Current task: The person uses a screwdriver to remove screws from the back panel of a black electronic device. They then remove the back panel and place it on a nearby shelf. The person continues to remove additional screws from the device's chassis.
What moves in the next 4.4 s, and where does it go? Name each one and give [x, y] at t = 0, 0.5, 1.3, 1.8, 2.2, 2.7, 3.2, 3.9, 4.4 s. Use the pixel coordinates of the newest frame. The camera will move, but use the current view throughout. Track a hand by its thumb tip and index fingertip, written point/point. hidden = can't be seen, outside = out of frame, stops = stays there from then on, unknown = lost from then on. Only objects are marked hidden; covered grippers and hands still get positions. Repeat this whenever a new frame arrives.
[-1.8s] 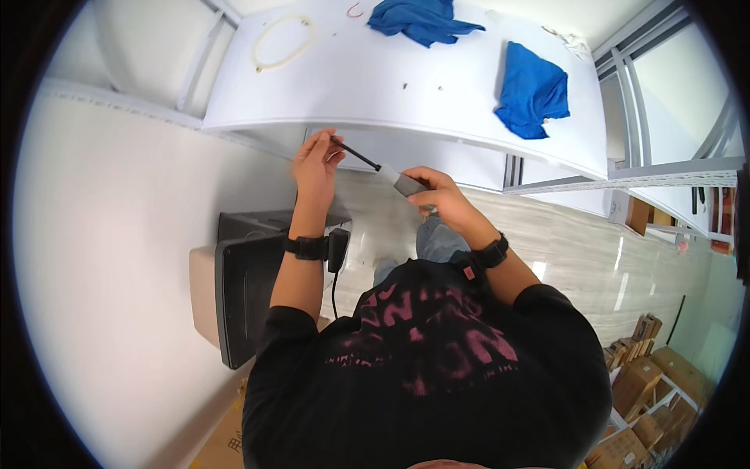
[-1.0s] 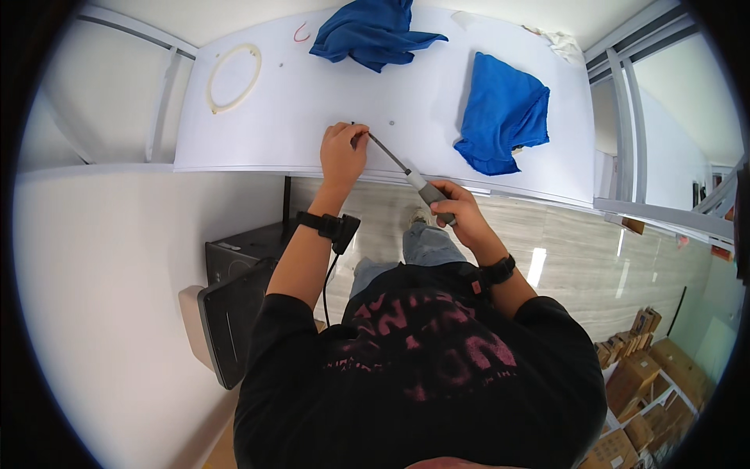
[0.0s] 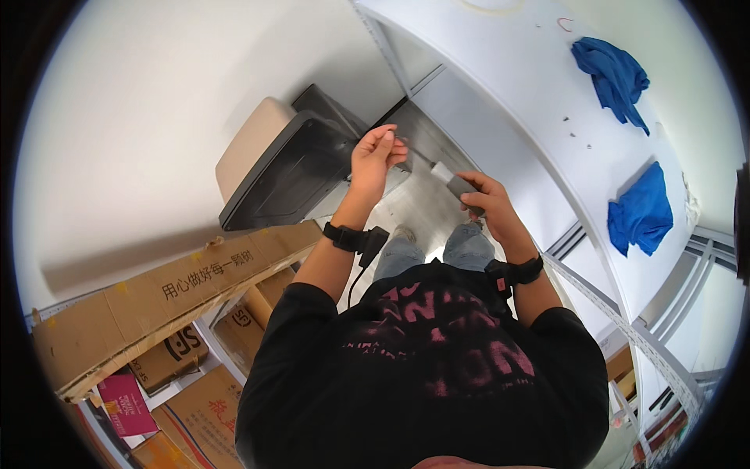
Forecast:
gray-handled screwdriver: [449, 178] [315, 236] [278, 262] [273, 261] stops
left hand: [389, 134]/[396, 128] [274, 204]/[280, 199] [243, 225]/[251, 219] stops
right hand: [464, 196]/[456, 177] [330, 253]/[326, 233] [284, 280]/[282, 262] [277, 278]/[276, 263] stops

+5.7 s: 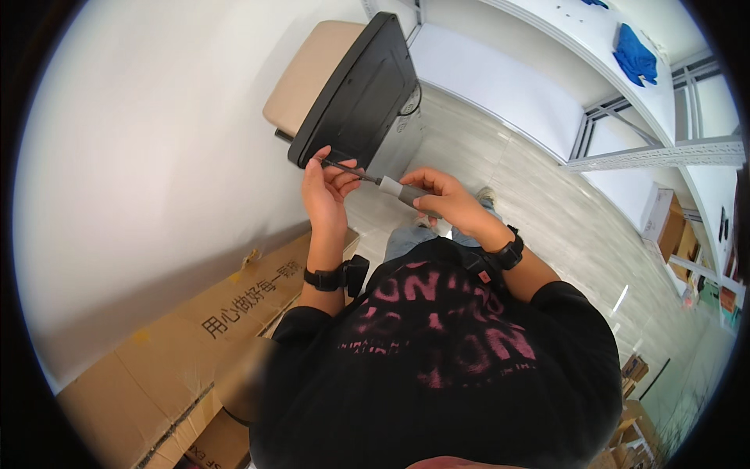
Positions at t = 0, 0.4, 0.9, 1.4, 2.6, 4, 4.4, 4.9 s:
gray-handled screwdriver: [398, 190] [508, 137] [584, 79] [589, 72] [448, 99] [443, 92] stops
left hand: [311, 161]/[330, 149] [442, 77]/[453, 80] [538, 14]/[539, 19] [549, 19]/[549, 16] [403, 73]/[406, 70] stops
right hand: [416, 202]/[403, 185] [523, 151]/[510, 135] [596, 93]/[587, 82] [599, 84]/[591, 75] [470, 96]/[460, 98] [464, 95]/[456, 94] [458, 99]/[453, 96] [458, 101]/[453, 93]

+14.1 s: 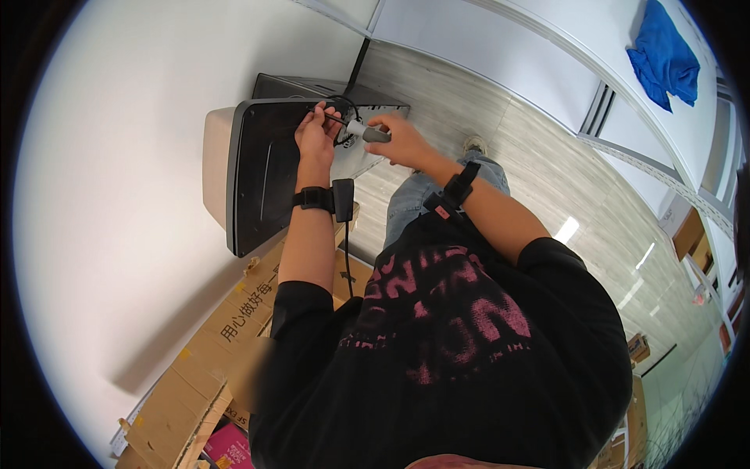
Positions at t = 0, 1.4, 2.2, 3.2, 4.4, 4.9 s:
gray-handled screwdriver: [363, 130] [364, 129] [364, 127] [368, 127] [567, 121] [562, 115]
left hand: [318, 106]/[324, 103] [313, 111]/[322, 101] [309, 113]/[320, 101] [305, 112]/[322, 100] outside outside
right hand: [371, 145]/[371, 126] [375, 145]/[374, 127] [375, 141]/[374, 128] [378, 138]/[376, 128] [571, 140]/[569, 127] [568, 133]/[565, 120]

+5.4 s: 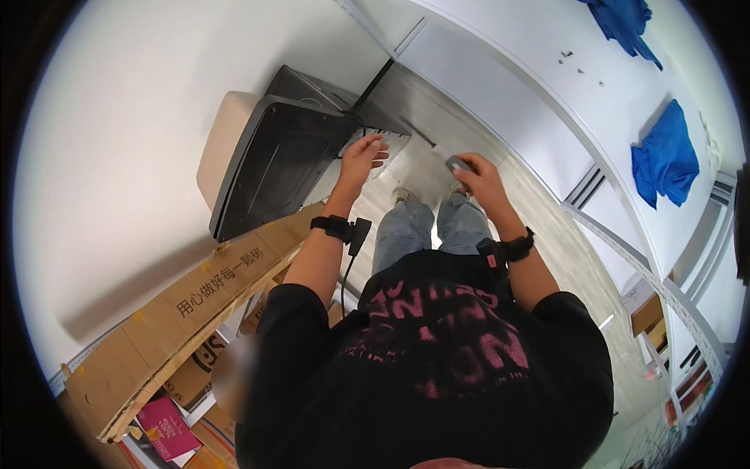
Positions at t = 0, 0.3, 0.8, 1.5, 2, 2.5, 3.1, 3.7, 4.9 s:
gray-handled screwdriver: [449, 159] [393, 186] [358, 223] [329, 236] stops
left hand: [378, 142]/[383, 136] [351, 163]/[358, 157] [323, 203]/[325, 197] [301, 212]/[305, 207] stops
right hand: [457, 172]/[456, 160] [403, 201]/[403, 185] [363, 234]/[364, 222] [335, 243]/[335, 238] [336, 243]/[335, 239] [331, 248]/[335, 235] [338, 240]/[334, 241] [337, 242]/[335, 238] [331, 250]/[339, 233]

